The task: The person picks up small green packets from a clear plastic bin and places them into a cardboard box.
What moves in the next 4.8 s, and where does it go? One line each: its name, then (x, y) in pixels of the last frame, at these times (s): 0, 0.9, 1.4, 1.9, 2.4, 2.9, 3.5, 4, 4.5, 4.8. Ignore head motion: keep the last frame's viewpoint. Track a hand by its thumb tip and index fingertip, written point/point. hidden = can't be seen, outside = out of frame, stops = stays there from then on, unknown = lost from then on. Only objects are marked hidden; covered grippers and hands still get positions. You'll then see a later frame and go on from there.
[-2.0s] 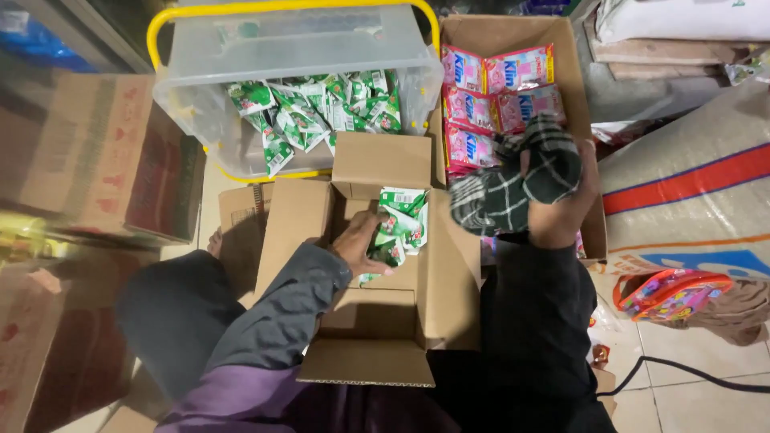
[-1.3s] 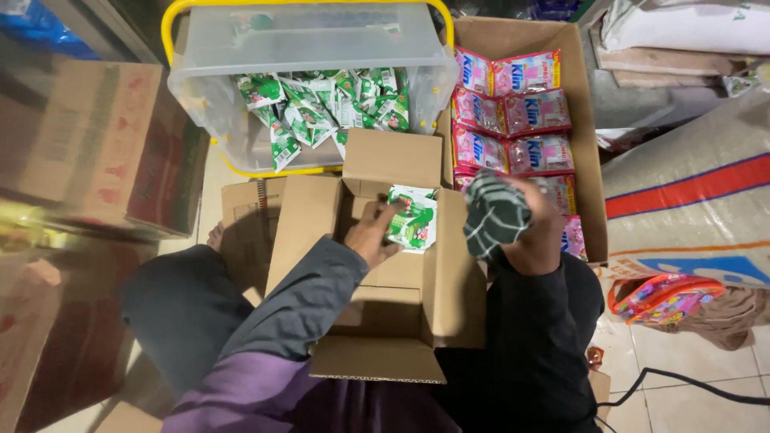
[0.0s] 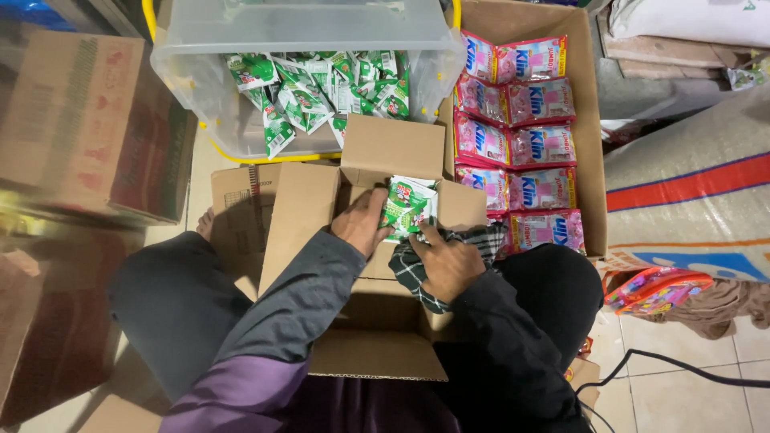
black and white plaid cloth: (436, 265) (438, 262) (433, 267) (436, 269) (439, 268) (430, 290) (428, 283) (431, 282) (441, 291) (444, 289)
small green and white packet: (407, 210) (412, 207) (404, 214) (401, 214) (406, 222) (397, 229) (393, 229) (391, 222) (371, 211) (370, 213)
left hand: (392, 232)/(387, 195) (399, 217)/(393, 196) (393, 228)/(379, 192) (382, 221)/(374, 190) (404, 228)/(392, 198) (396, 234)/(385, 197) (374, 210)/(364, 194) (380, 208)/(374, 188) (388, 256)/(393, 230) (378, 252)/(389, 232)
right hand: (433, 272)/(411, 237) (434, 276)/(413, 238) (440, 277)/(405, 237) (439, 269)/(406, 235) (428, 263)/(414, 235) (424, 326)/(389, 274) (423, 292)/(387, 256) (425, 291)/(389, 255) (444, 304)/(407, 268) (454, 303)/(412, 264)

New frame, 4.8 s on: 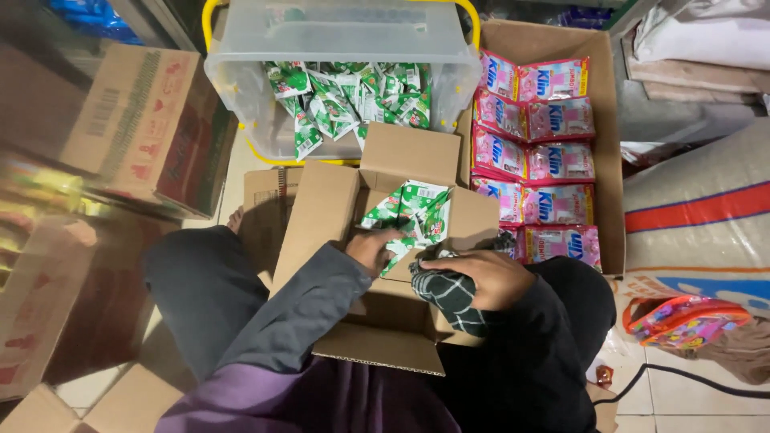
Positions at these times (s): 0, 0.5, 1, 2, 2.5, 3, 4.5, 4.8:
black and white plaid cloth: (451, 289) (446, 280) (446, 277) (440, 268) (432, 262) (443, 184) (425, 186) (409, 193)
small green and white packet: (386, 215) (363, 203) (380, 196) (372, 194) (341, 188) stops
small green and white packet: hidden hidden hidden hidden hidden (322, 102) (396, 195) (387, 180)
left hand: (391, 253)/(404, 234) (368, 202)/(362, 187) (380, 190)/(373, 179) (379, 221)/(381, 225) (361, 170)/(363, 171) (337, 93)/(315, 95) (380, 182)/(388, 169) (379, 200)/(388, 177)
right hand: (460, 304)/(421, 263) (446, 295)/(417, 251) (448, 293)/(417, 247) (432, 278)/(418, 233) (433, 271)/(408, 231) (437, 174)/(439, 166) (406, 190)/(442, 140) (390, 193)/(413, 171)

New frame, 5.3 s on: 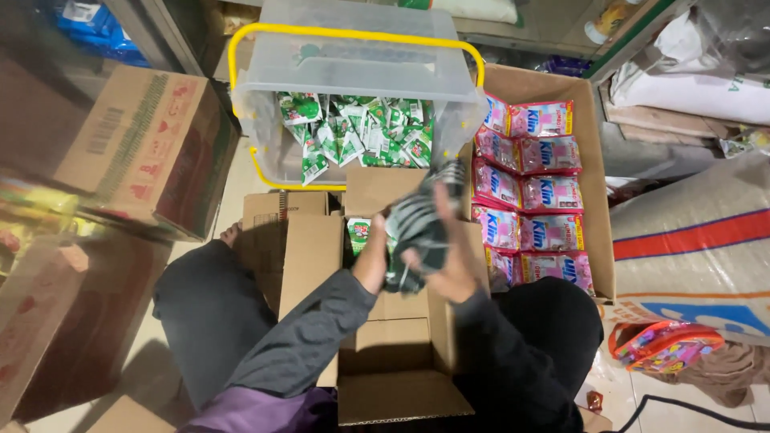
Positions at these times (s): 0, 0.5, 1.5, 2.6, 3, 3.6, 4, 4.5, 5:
black and white plaid cloth: (420, 231) (458, 231) (512, 221) (524, 222) (521, 222) (520, 221) (517, 221) (518, 223) (503, 229)
small green and white packet: (392, 235) (395, 244) (392, 246) (374, 260) (372, 258) (372, 256) (373, 251) (375, 251) (360, 241)
left hand: (379, 215)/(400, 211) (382, 223)/(400, 228) (390, 265)/(390, 224) (363, 282)/(372, 251) (351, 247)/(350, 249) (351, 253)/(353, 254) (357, 243)/(353, 244) (348, 249)/(351, 247) (333, 204)/(328, 194)
right hand: (405, 242)/(435, 201) (454, 214)/(472, 205) (523, 204)/(537, 188) (536, 203)/(551, 188) (532, 203)/(551, 190) (528, 203)/(550, 189) (526, 203)/(548, 188) (528, 203)/(550, 190) (519, 208)/(530, 193)

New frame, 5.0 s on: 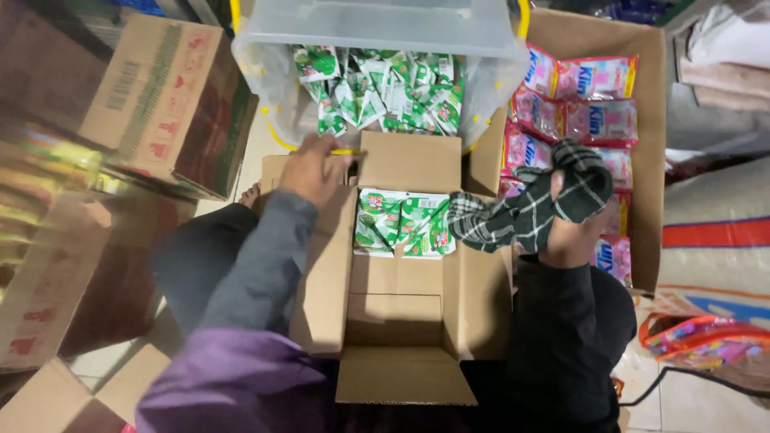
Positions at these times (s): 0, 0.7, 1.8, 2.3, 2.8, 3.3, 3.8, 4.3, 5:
black and white plaid cloth: (537, 201) (527, 202) (483, 213) (411, 210) (433, 209) (489, 195) (469, 208) (556, 202) (571, 204)
small green and white packet: (330, 119) (329, 117) (333, 140) (378, 222) (403, 228) (419, 231) (413, 253) (309, 196) (321, 197)
small green and white packet: (431, 232) (431, 232) (431, 232) (431, 232) (431, 232) (431, 232) (431, 232) (431, 232) (394, 233)
left hand: (347, 162)/(341, 150) (332, 96)/(310, 92) (317, 110)/(323, 108) (393, 204)/(391, 182) (400, 204)/(410, 190) (417, 224)/(429, 213) (407, 212)/(432, 222) (258, 162)/(314, 143) (293, 166)/(315, 144)
right hand: (560, 176)/(577, 159) (509, 172)/(525, 149) (460, 218)/(492, 135) (380, 223)/(397, 177) (407, 230)/(433, 183) (488, 156)/(503, 148) (459, 194)/(478, 193) (519, 190)/(543, 163) (379, 227)/(380, 222)

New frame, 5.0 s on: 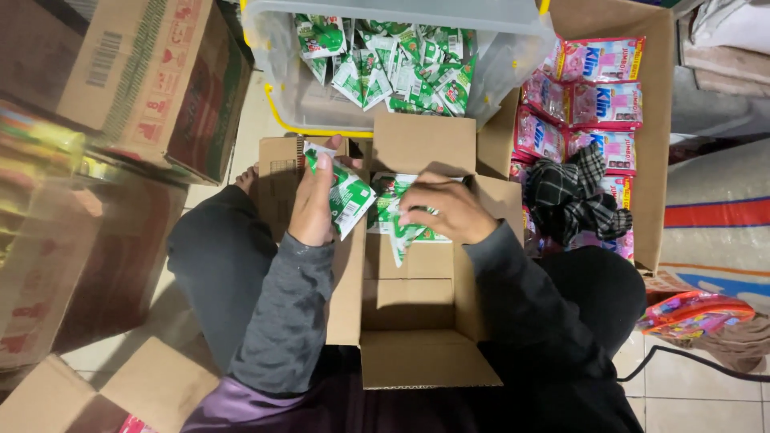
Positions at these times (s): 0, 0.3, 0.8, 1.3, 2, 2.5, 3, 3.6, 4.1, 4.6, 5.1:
small green and white packet: (343, 190) (354, 195) (385, 199) (394, 205) (394, 209) (403, 211) (405, 212) (409, 214) (395, 227) (401, 211) (399, 213)
small green and white packet: (408, 226) (426, 221) (434, 229) stops
left hand: (317, 158)/(335, 136) (356, 176)/(344, 145) (401, 215)/(386, 161) (406, 218)/(403, 175) (382, 198)/(383, 164) (403, 205)/(396, 196) (391, 203)/(388, 212) (384, 230)/(392, 219) (403, 222)/(404, 228) (408, 230)/(382, 200) (391, 218)/(382, 205)
right hand: (402, 221)/(402, 216) (413, 192)/(424, 187) (419, 194)/(427, 181) (411, 199)/(417, 188) (411, 200)/(415, 186) (411, 199)/(414, 187) (412, 198)/(417, 184) stops

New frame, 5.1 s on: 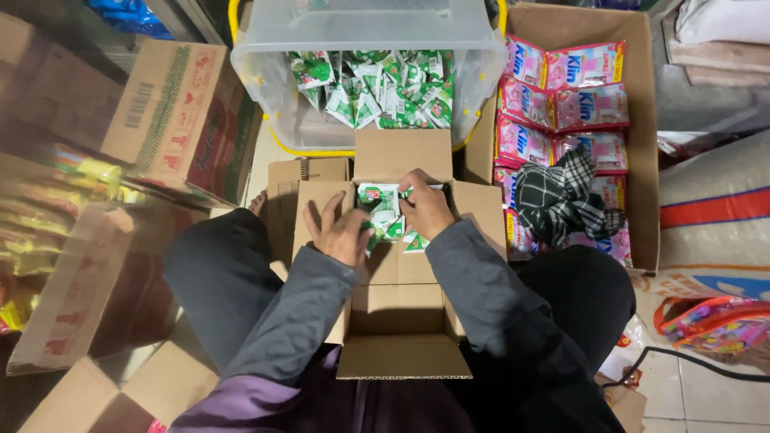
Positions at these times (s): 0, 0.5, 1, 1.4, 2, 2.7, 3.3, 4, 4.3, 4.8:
small green and white packet: (383, 224) (386, 220) (388, 221) (388, 220) (364, 207) (381, 208) (379, 217) (371, 228) (373, 224) (376, 222)
left hand: (376, 228)/(366, 217) (387, 220)/(371, 207) (377, 230)/(369, 197) (375, 232)/(367, 206) (342, 199)/(337, 197) (375, 236)/(368, 223) (365, 228)/(361, 212) (366, 240)/(363, 233) (362, 215)/(359, 210) (367, 198)/(364, 193)
right hand: (401, 205)/(402, 193) (403, 207)/(402, 195) (399, 206)/(401, 198) (400, 208)/(401, 199) (394, 234)/(385, 195) (375, 203)/(378, 186) (392, 219)/(399, 189) (375, 206)/(367, 198) (405, 217)/(410, 204) (397, 231)/(403, 220)

